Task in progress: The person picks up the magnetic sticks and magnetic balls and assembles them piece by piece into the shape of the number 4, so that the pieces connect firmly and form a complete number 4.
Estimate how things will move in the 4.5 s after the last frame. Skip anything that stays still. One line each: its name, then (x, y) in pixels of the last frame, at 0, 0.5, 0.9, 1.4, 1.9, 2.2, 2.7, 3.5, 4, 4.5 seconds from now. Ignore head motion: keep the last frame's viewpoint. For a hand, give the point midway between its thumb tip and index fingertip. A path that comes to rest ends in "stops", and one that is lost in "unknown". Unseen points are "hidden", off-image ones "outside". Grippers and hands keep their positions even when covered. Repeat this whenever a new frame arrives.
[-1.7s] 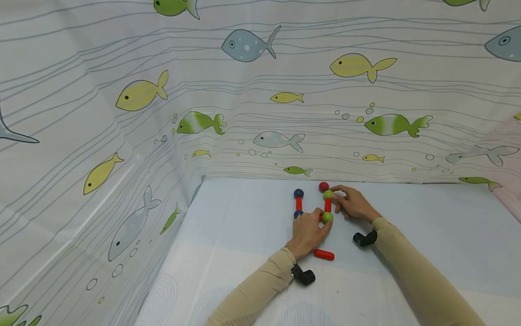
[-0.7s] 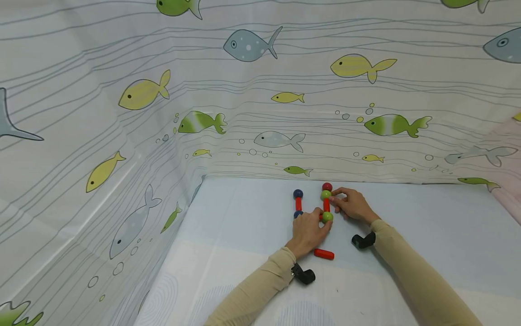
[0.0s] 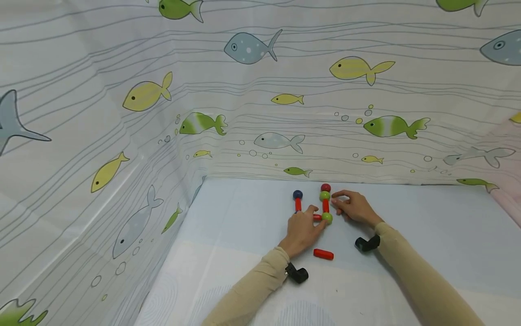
red magnetic stick: (323, 254) (323, 254) (324, 255) (322, 253) (326, 248) (328, 244) (328, 237) (328, 232) stops
left hand: (318, 216) (298, 214) stops
right hand: (329, 201) (328, 226) (323, 249) (317, 257) (322, 252) (326, 247) (324, 241) (325, 236) (324, 236) (330, 227)

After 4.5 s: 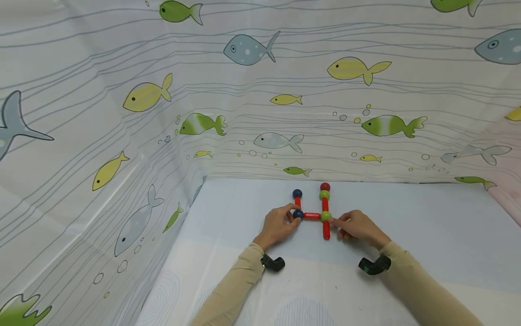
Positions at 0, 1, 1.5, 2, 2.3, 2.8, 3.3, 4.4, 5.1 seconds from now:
red magnetic ball: (325, 187) (325, 186) (330, 186) (339, 199) (340, 210) (340, 229) (336, 240) (328, 242) (328, 242)
right hand: (329, 226) (322, 186) (327, 187) (335, 201) (335, 212) (337, 232) (331, 244) (324, 245) (325, 244)

